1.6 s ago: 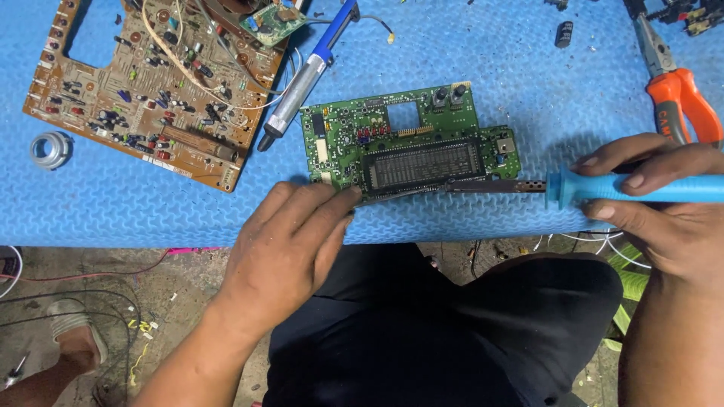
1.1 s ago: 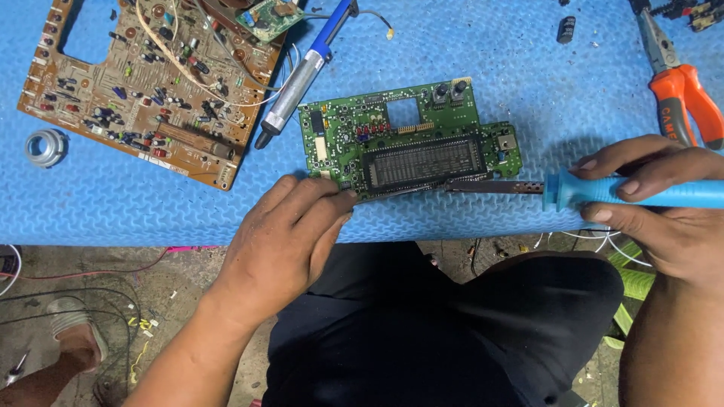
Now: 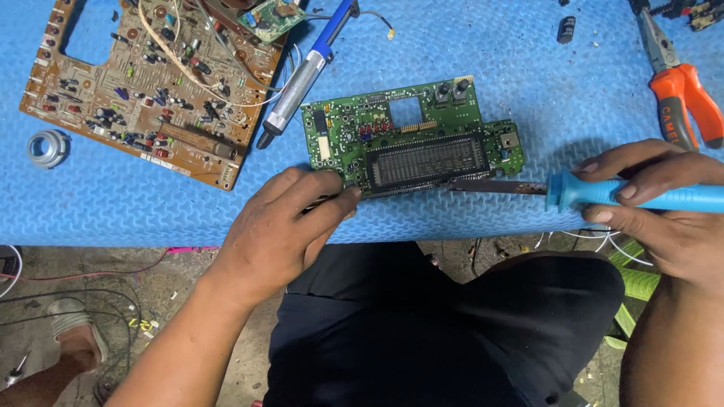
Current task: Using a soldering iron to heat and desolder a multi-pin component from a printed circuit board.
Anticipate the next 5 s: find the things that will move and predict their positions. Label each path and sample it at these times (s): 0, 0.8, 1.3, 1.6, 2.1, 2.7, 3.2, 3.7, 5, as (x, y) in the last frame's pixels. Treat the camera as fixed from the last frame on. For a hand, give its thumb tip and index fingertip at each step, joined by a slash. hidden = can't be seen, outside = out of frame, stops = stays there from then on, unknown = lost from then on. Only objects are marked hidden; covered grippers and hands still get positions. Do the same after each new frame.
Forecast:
light blue soldering iron: (583, 191) (564, 79) (521, 96) stops
thin metal pick with yellow handle: (385, 193) (386, 192) (392, 190) (394, 190) (400, 193) (390, 199) (393, 197) (456, 197) (421, 189)
left hand: (349, 213)/(357, 195) (350, 213)/(355, 201) (364, 211)/(359, 199) (366, 209)/(363, 198) (372, 221)/(360, 212) (364, 217)/(358, 213) (380, 224)/(371, 198) (441, 213)/(419, 180) (380, 221)/(397, 195)
right hand: (590, 213)/(631, 191) (543, 93)/(548, 103) (505, 107)/(511, 119) (509, 108)/(512, 120) (517, 111)/(519, 121) (516, 109)/(517, 122) (507, 111)/(508, 122) (509, 108)/(510, 120) (515, 107)/(512, 120)

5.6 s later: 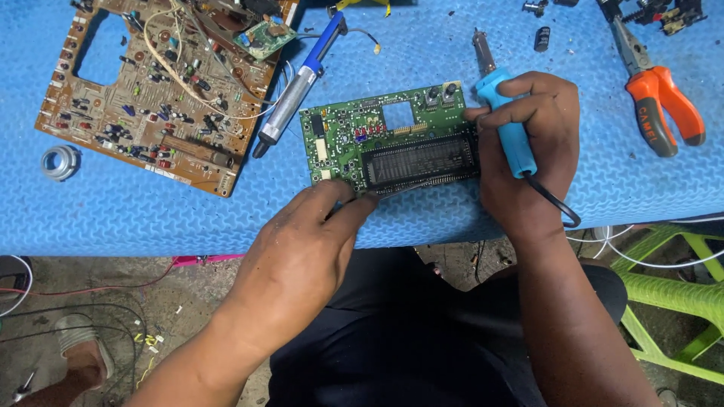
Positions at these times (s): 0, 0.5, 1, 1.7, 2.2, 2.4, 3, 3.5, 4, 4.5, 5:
light blue soldering iron: (500, 101) (553, 119) (711, 200) (577, 203) (574, 199) stops
right hand: (490, 113)/(488, 122) (526, 133)/(562, 117) outside/(714, 240) (604, 222)/(631, 202) (603, 218)/(632, 194) (602, 215)/(631, 191) (604, 211)/(636, 185) (600, 216)/(632, 192) stops

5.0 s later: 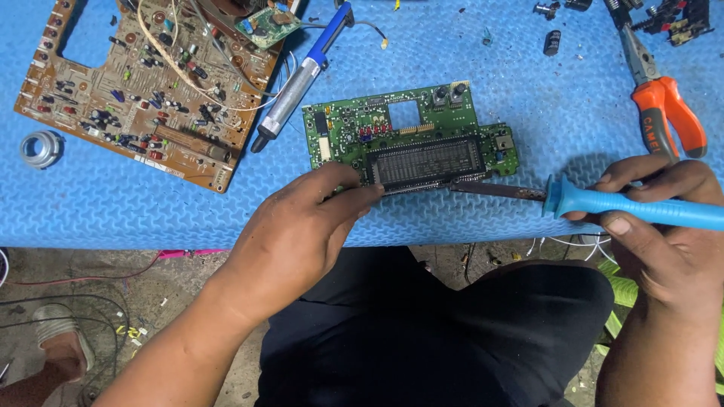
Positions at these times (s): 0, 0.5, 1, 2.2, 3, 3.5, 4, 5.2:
light blue soldering iron: (581, 200) (583, 200) (585, 199) (578, 206) (597, 206) (645, 136) (500, 111) (498, 105)
thin metal pick with yellow handle: (396, 191) (398, 193) (400, 191) (388, 187) (388, 184) (389, 185) (384, 187) (372, 171)
left hand: (360, 212)/(378, 191) (362, 212)/(380, 194) (360, 214)/(385, 194) (358, 202)/(371, 195) (363, 197)/(368, 177) (361, 202)/(369, 172) (362, 201)/(357, 175) (340, 179)/(347, 178)
right hand: (609, 218)/(641, 195) (609, 221)/(642, 196) (613, 219)/(644, 196) (605, 229)/(640, 207) (638, 226)/(667, 199) (648, 177)/(712, 140) (473, 180)/(495, 144) (452, 184)/(483, 134)

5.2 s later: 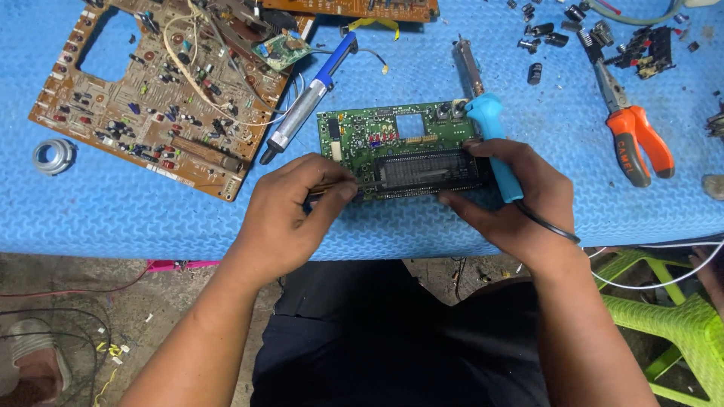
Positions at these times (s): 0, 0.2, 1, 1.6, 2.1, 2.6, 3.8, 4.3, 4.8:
green circuit board with display: (411, 153) (412, 152) (416, 152) (417, 152) (416, 151) (398, 151) (389, 146) stops
light blue soldering iron: (489, 124) (486, 125) (492, 125) (492, 127) (644, 143) (633, 236) (554, 202) (552, 204) (551, 211)
thin metal pick with yellow handle: (376, 181) (373, 168) (388, 200) (394, 198) (393, 195) (377, 198) stops
left hand: (346, 187)/(352, 186) (345, 178)/(349, 181) (362, 212)/(363, 193) (373, 213)/(373, 196) (371, 212)/(371, 193) (351, 212)/(354, 191) (349, 208)/(345, 199) (348, 209)/(345, 198) (353, 208)/(346, 188)
right hand: (448, 196)/(475, 150) (445, 194)/(472, 154) (489, 176)/(485, 146) (493, 178)/(486, 148) (683, 187)/(669, 139) (677, 270)/(666, 238) (584, 217)/(587, 188) (583, 221)/(587, 194) (581, 232)/(587, 201)

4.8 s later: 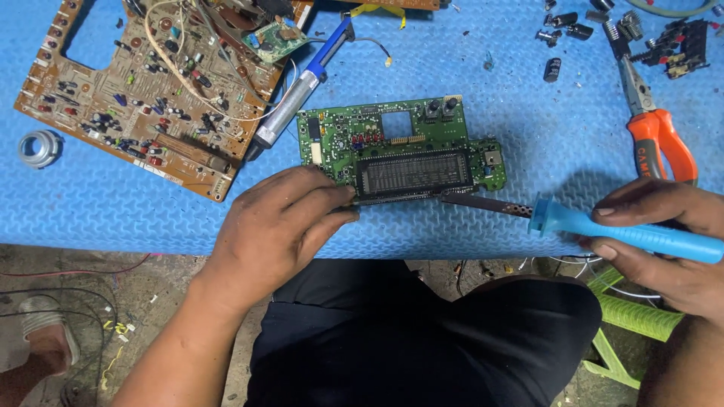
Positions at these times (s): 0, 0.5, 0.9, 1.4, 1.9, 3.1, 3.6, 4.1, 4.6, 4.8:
light blue soldering iron: (568, 222) (565, 224) (568, 225) (570, 222) (573, 222) (573, 224) (573, 225) (576, 222) (591, 218) (594, 223)
thin metal pick with yellow handle: (378, 202) (377, 203) (380, 202) (382, 201) (387, 201) (391, 207) stops
left hand: (355, 217)/(347, 195) (356, 220)/(350, 197) (358, 216)/(355, 194) (360, 217)/(361, 199) (365, 216)/(368, 197) (367, 233)/(369, 205) (371, 220)/(368, 197) (377, 219)/(371, 195) (380, 216)/(376, 201) (373, 221)/(374, 202)
right hand: (599, 246)/(608, 214) (596, 251)/(604, 218) (599, 250)/(607, 219) (603, 249)/(608, 218) (607, 251)/(615, 222) (605, 255)/(610, 222) (605, 255)/(613, 225) (610, 251)/(617, 220) (627, 246)/(639, 217) (636, 252)/(645, 221)

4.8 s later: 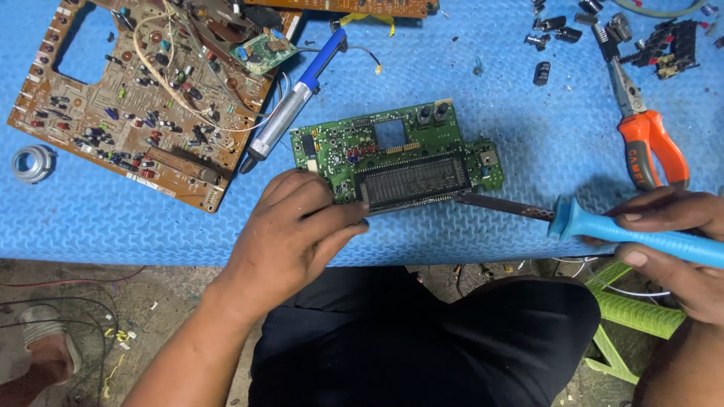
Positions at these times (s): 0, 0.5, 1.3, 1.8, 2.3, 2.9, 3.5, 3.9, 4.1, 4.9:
green circuit board with display: (395, 161) (394, 163) (394, 162) (394, 162) (385, 168) (385, 169) (372, 171) stops
light blue soldering iron: (586, 224) (576, 234) (566, 233) (567, 233) (568, 227) (578, 221) (579, 235) (575, 234) (576, 234) (579, 207)
thin metal pick with yellow handle: (385, 211) (381, 214) (381, 214) (382, 215) (389, 223) (389, 222) (368, 225) (369, 227) (369, 228) (371, 222)
left hand: (365, 228)/(365, 209) (360, 232)/(358, 214) (363, 231)/(361, 211) (366, 232)/(362, 210) (380, 238)/(368, 225) (383, 239)/(370, 225) (356, 240)/(344, 221) (354, 249)/(347, 229) (352, 249)/(347, 230) (353, 238)/(348, 222)
right hand: (628, 252)/(636, 221) (616, 260)/(623, 231) (598, 262)/(605, 231) (598, 261)/(603, 228) (599, 257)/(606, 226) (615, 250)/(626, 220) (622, 262)/(631, 234) (616, 264)/(624, 233) (618, 263)/(625, 232) (625, 243)/(626, 201)

